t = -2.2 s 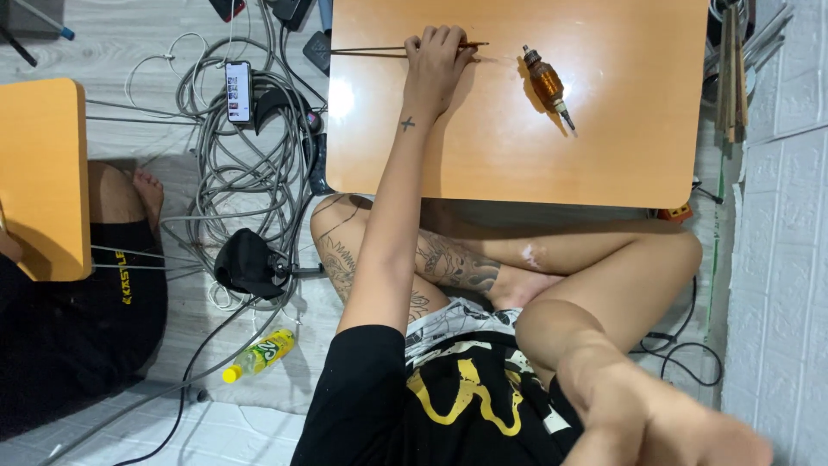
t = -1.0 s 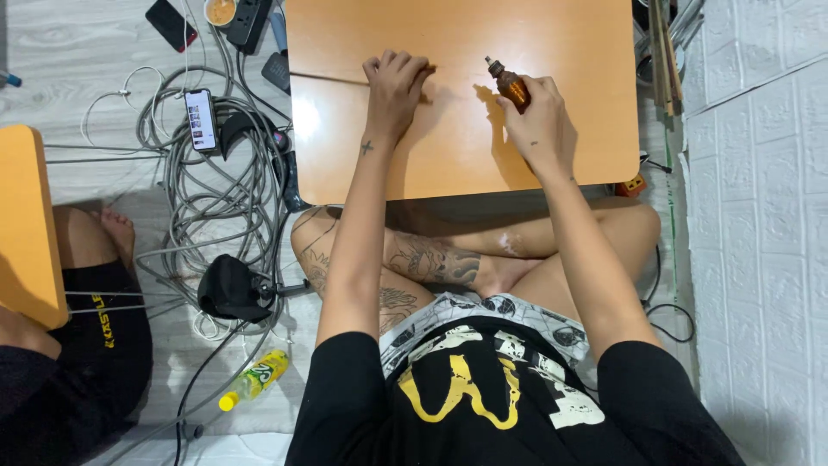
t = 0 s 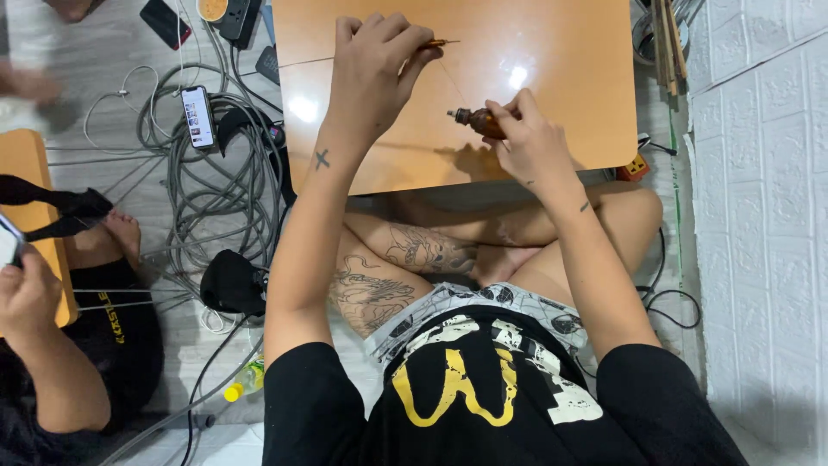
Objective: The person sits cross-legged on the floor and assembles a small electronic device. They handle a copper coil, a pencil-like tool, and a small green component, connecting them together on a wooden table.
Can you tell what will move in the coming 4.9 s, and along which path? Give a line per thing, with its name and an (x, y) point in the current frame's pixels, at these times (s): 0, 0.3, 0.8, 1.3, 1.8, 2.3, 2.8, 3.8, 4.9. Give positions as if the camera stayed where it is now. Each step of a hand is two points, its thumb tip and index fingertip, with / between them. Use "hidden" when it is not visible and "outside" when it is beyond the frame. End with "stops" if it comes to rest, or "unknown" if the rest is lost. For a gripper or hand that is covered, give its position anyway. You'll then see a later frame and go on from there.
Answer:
green hacksaw blade wound with copper wire: (369, 52) (351, 36) (292, 101) (266, 65) (283, 114) (273, 119) (319, 170) (359, 230) (346, 240)
motor armature with copper coil: (490, 124) (481, 146) (539, 87) (488, 140) (525, 107) (533, 107) (514, 72) (479, 84) (498, 40)
left hand: (436, 42)/(426, 44) (416, 22)/(408, 26) (355, 77)/(355, 84) (316, 19)/(317, 26) (320, 61)/(323, 73) (297, 69)/(303, 86) (390, 158)/(394, 151) (429, 241)/(435, 238) (413, 246)/(409, 234)
right hand: (497, 133)/(490, 101) (482, 155)/(480, 124) (522, 97)/(547, 61) (488, 146)/(484, 123) (509, 120)/(523, 88) (522, 119)/(521, 104) (507, 83)/(521, 54) (476, 92)/(485, 62) (482, 67)/(505, 24)

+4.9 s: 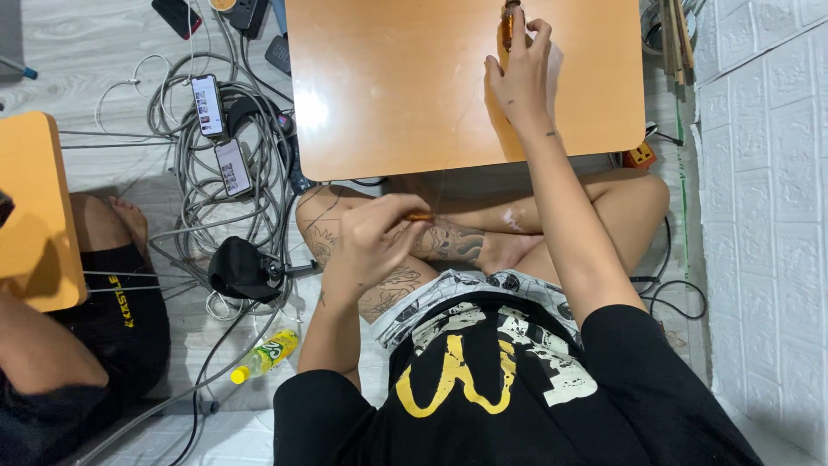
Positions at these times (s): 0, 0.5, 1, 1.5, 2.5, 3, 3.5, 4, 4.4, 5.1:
green hacksaw blade wound with copper wire: (362, 214) (381, 194) (384, 185) (396, 175) (377, 152) (381, 145) (383, 147) (383, 146) (378, 94) (378, 19)
left hand: (428, 221)/(424, 208) (441, 178)/(439, 171) (447, 187)/(456, 178) (453, 168)/(447, 177) (439, 130)/(436, 144) (445, 130)/(430, 131) (448, 129)/(432, 133) (448, 129)/(429, 134) (438, 88)/(427, 88) (441, 8)/(430, 8)
right hand: (494, 54)/(519, 10) (453, 194)/(450, 182) (475, 179)/(465, 170) (464, 123)/(466, 128) (450, 167)/(455, 167) (807, 230)/outside (812, 343)/outside (617, 410)/(675, 433) (454, 81)/(480, 4) (446, 7)/(446, 12)

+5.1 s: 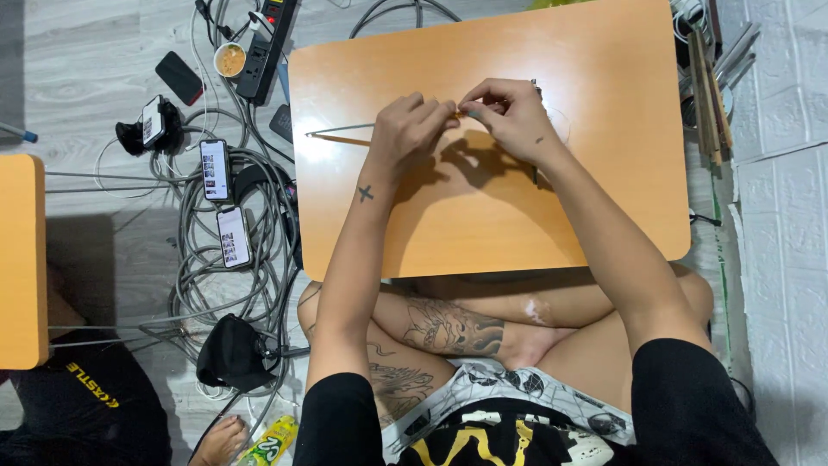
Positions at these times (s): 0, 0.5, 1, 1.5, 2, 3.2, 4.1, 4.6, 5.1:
green hacksaw blade wound with copper wire: (388, 123) (381, 144) (380, 102) (372, 106) (374, 105) (376, 119) (378, 112) (383, 106) (364, 119)
left hand: (460, 117)/(447, 114) (450, 119)/(438, 116) (439, 106)/(438, 109) (452, 116)/(451, 109) (431, 99)/(442, 90) (443, 102)/(433, 110) (448, 127)/(429, 139) (446, 133)/(428, 141) (435, 102)/(428, 110)
right hand: (465, 108)/(464, 113) (459, 122)/(460, 126) (459, 119)/(456, 122) (463, 112)/(461, 120) (458, 117)/(457, 123) (468, 113)/(464, 115) (468, 114)/(468, 119) (458, 123)/(458, 125) (458, 131)/(460, 135)

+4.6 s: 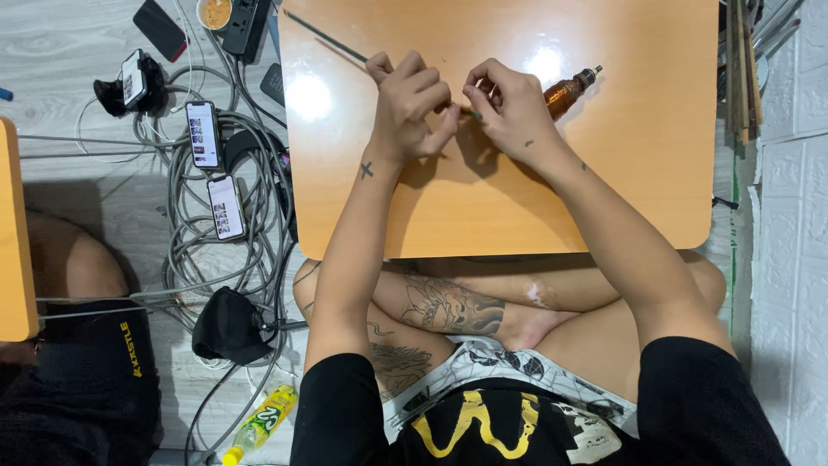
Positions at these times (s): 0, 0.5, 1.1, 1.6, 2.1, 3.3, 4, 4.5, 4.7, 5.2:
green hacksaw blade wound with copper wire: (383, 67) (361, 83) (385, 67) (379, 74) (382, 75) (395, 77) (379, 81) (386, 69) (383, 80) (386, 79)
left hand: (454, 102)/(434, 111) (442, 64)/(434, 74) (464, 94)/(449, 104) (445, 66)/(443, 77) (457, 76)/(449, 81) (456, 94)/(445, 101) (447, 65)/(438, 72) (484, 99)/(454, 103) (467, 72)/(451, 77) (467, 94)/(450, 98)
right hand: (468, 89)/(468, 92) (468, 99)/(470, 104) (486, 67)/(489, 73) (472, 92)/(469, 91) (472, 90)/(475, 89) (476, 82)/(477, 86) (474, 91)/(474, 95) (499, 55)/(501, 64) (491, 71)/(490, 82) (480, 80)/(481, 88)

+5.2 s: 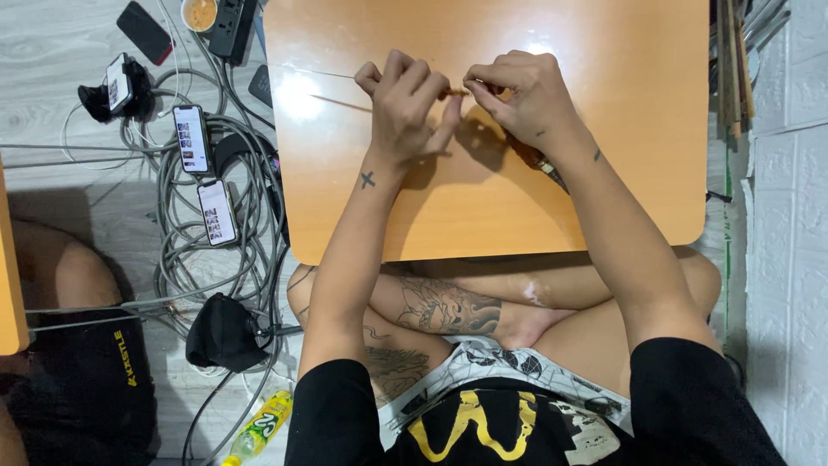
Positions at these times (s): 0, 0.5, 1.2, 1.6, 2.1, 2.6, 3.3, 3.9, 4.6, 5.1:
green hacksaw blade wound with copper wire: (373, 80) (368, 81) (376, 70) (366, 86) (365, 139) (370, 154) (358, 170) (238, 176) (168, 250) (163, 279)
motor armature with copper coil: (528, 151) (528, 151) (528, 151) (528, 151) (528, 151) (528, 151) (528, 151) (521, 138) (594, 145) (594, 158)
left hand: (455, 94)/(438, 99) (446, 65)/(441, 72) (468, 99)/(454, 98) (453, 70)/(453, 64) (440, 121)/(428, 121) (436, 139)/(424, 138) (428, 145)/(424, 148) (254, 117)/(263, 124) (105, 178)/(130, 202) (88, 206)/(124, 219)
right hand: (468, 79)/(470, 87) (469, 90)/(471, 97) (479, 69)/(475, 62) (463, 95)/(463, 88) (479, 132)/(481, 141) (405, 283)/(408, 268) (447, 301)/(443, 300) (490, 131)/(504, 122) (577, 136)/(582, 126) unknown

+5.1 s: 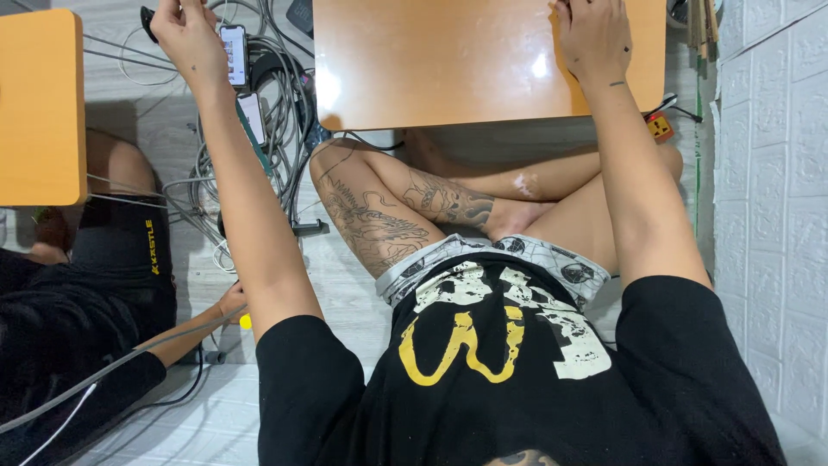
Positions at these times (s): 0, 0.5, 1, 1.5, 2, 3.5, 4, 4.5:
green hacksaw blade wound with copper wire: (225, 78) (256, 71) (279, 90) (393, 120) (404, 136) (386, 137) (388, 107) (393, 91)
motor armature with copper coil: (577, 11) (576, 20) (575, 28) (586, 56) stops
left hand: outside/(204, 12) outside/(289, 33) (338, 17)/(338, 29) (469, 111)/(479, 86) (463, 123)/(458, 119) (461, 131)/(447, 145) (466, 116)/(457, 126) (464, 90)/(462, 103)

